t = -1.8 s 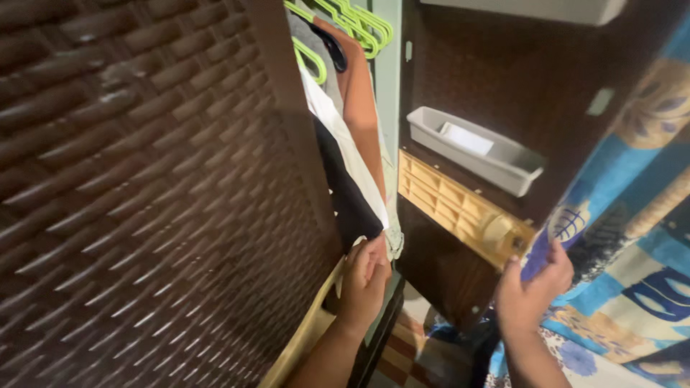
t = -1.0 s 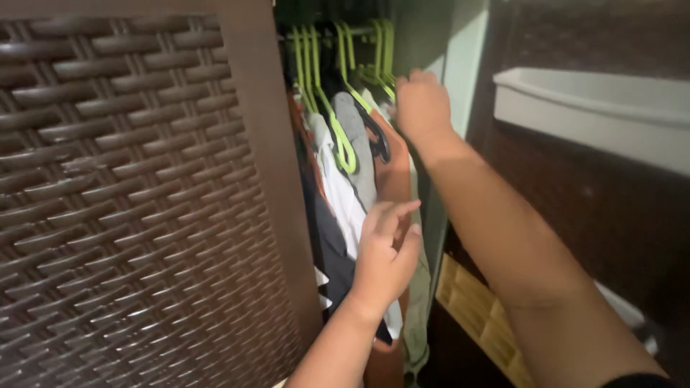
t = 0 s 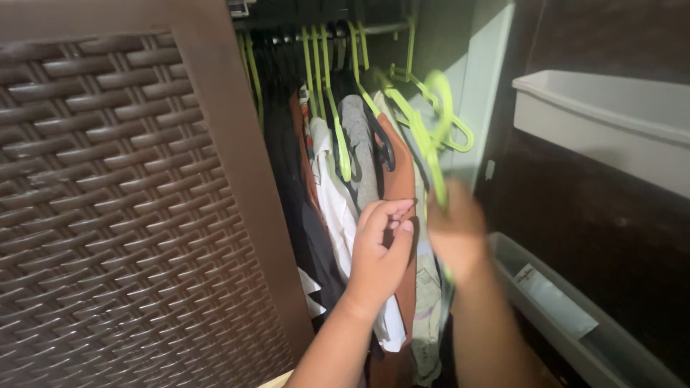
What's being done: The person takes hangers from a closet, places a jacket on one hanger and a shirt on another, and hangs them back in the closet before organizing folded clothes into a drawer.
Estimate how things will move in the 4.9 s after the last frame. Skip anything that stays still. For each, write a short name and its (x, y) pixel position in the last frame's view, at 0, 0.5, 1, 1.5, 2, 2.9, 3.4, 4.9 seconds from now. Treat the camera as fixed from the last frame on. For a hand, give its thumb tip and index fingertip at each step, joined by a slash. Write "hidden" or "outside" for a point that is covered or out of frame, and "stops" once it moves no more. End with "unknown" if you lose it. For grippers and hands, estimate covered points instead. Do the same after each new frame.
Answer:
lime green plastic hanger: (429, 151) (375, 238) outside outside hidden hidden hidden hidden
lime green plastic hanger: (429, 151) (378, 234) outside outside outside hidden hidden hidden
left hand: (408, 225)/(409, 206) (283, 283)/(210, 236) unknown
right hand: (433, 194)/(437, 195) (369, 305)/(352, 308) outside outside outside unknown

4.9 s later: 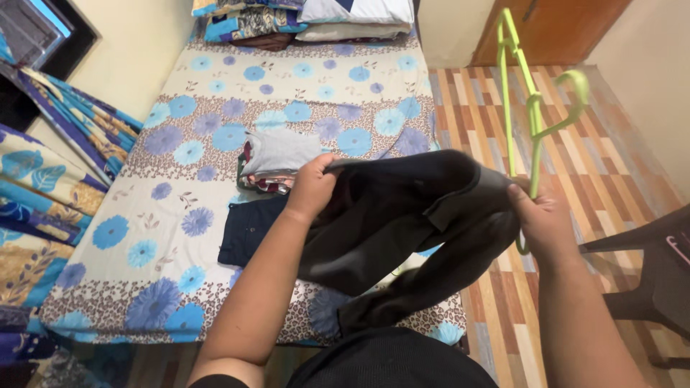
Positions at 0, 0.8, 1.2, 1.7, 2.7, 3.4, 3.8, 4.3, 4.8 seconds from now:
lime green plastic hanger: (528, 119) (500, 171) (426, 242) (462, 163) (399, 146) (485, 202) (443, 198) (509, 196) (538, 204)
gray fleece jacket: (404, 226) (386, 239) (400, 210) (402, 219) (396, 221) (399, 217) (390, 197) (394, 219) (402, 224)
left hand: (340, 172)/(344, 162) (363, 149)/(382, 162) (363, 138)/(387, 151) (361, 193)/(360, 190) (366, 205)/(389, 180) (360, 164)/(372, 154) (335, 173)/(346, 166) (320, 195)/(314, 177) (324, 150)/(335, 141)
right hand: (513, 190)/(503, 185) (475, 218)/(471, 225) (400, 260)/(405, 257) (430, 202)/(423, 196) (383, 207)/(369, 195) (463, 213)/(462, 190) (415, 238)/(419, 229) (482, 200)/(476, 201) (504, 214)/(505, 219)

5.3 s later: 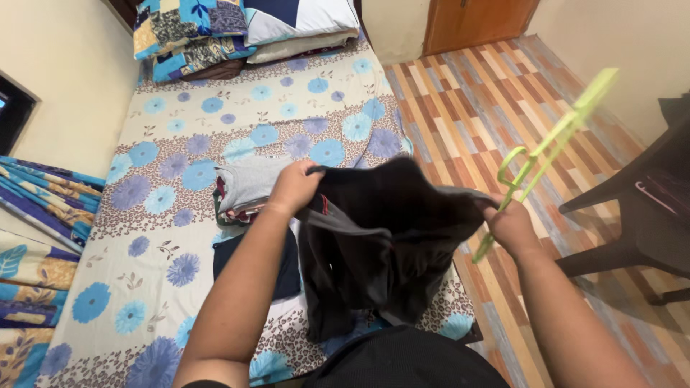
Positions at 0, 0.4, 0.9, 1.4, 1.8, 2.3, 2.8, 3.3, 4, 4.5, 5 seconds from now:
lime green plastic hanger: (544, 156) (482, 185) (444, 192) (426, 186) (442, 140) (412, 154) (463, 106) (571, 34) (512, 117) (416, 128) (469, 131)
gray fleece jacket: (383, 237) (391, 240) (368, 247) (383, 236) (371, 222) (384, 225) (432, 186) (486, 149) (480, 194) (421, 210) (421, 215)
left hand: (322, 172)/(321, 169) (334, 161)/(332, 159) (346, 139)/(347, 137) (411, 161)/(412, 159) (378, 152)/(374, 146) (341, 155)/(337, 148) (398, 119)/(389, 101) (350, 176)/(346, 177) (411, 148)/(400, 125) (342, 151)/(323, 143) (341, 163)/(320, 121)
right hand: (481, 207)/(478, 201) (513, 217)/(512, 216) (499, 211)/(500, 228) (439, 188)/(447, 209) (432, 227)/(459, 197) (515, 143)/(523, 144) (491, 132)/(487, 110) (586, 65)/(609, 51) (536, 134)/(541, 112) (542, 176)/(547, 143) (541, 167)/(568, 170)

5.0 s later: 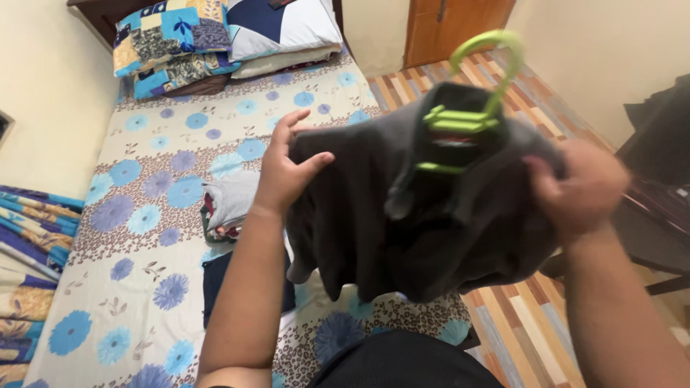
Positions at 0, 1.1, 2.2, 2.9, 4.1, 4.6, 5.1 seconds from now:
lime green plastic hanger: (458, 127) (429, 222) (403, 260) (343, 221) (279, 181) (245, 272) (262, 294)
lime green plastic hanger: (394, 260) (394, 260) (294, 289) (293, 203) (223, 165) (211, 278) (256, 311)
gray fleece jacket: (415, 210) (409, 285) (362, 309) (355, 277) (344, 231) (320, 286) (344, 280)
left hand: (335, 163)/(312, 122) (299, 314)/(300, 310) (311, 289)/(314, 284) (301, 259)/(301, 238) (265, 222)/(258, 221) (241, 291)/(237, 302) (272, 308)/(257, 300)
right hand: (527, 159)/(552, 161) (483, 224)/(497, 213) (443, 284)/(452, 291) (400, 201)/(405, 191) (395, 266)/(392, 266) (379, 313)/(376, 314) (362, 323)/(363, 325)

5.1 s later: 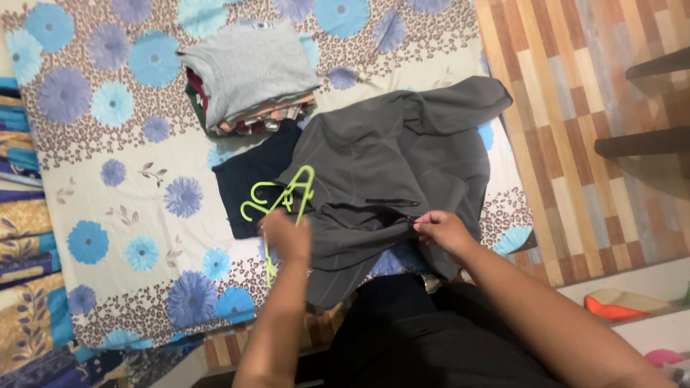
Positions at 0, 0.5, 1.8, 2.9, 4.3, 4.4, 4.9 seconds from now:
lime green plastic hanger: (282, 221) (295, 229) (295, 229) (294, 249) outside outside outside
gray fleece jacket: (388, 178) (396, 173) (400, 184) (371, 209) outside stops
left hand: (305, 218)/(283, 211) (415, 225)/(414, 220) (396, 224)/(398, 224) (283, 250)/(267, 250) (649, 200)/(665, 183) (675, 205)/(684, 189) outside
right hand: (417, 226)/(417, 228) (429, 235)/(428, 221) (425, 236)/(428, 227) (438, 243)/(440, 231) outside outside/(687, 243) outside

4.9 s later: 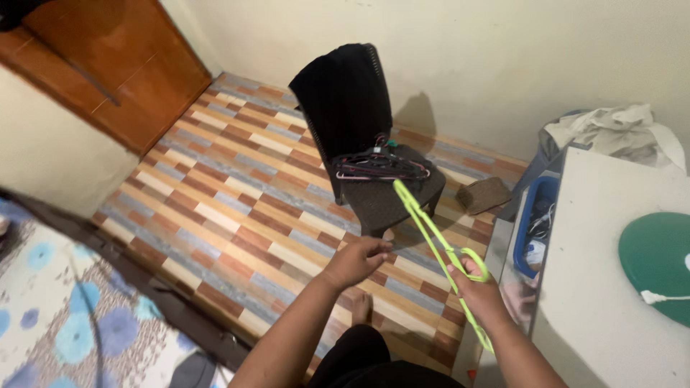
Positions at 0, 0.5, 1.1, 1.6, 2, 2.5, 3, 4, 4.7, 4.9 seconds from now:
lime green plastic hanger: (447, 259) (440, 216) (516, 174) (542, 177) (547, 165) (631, 150) outside hidden outside hidden
black shirt: (343, 99) (343, 99) (343, 99) outside outside outside outside outside outside outside
left hand: (386, 256)/(389, 245) (337, 175)/(331, 169) (354, 23)/(358, 37) (412, 29)/(403, 36) outside outside (503, 311)/(532, 312) outside outside outside
right hand: (448, 267)/(447, 270) (428, 228)/(434, 227) (509, 194)/(508, 196) (536, 195)/(532, 198) (543, 172)/(539, 179) (574, 165)/(599, 156) outside unknown

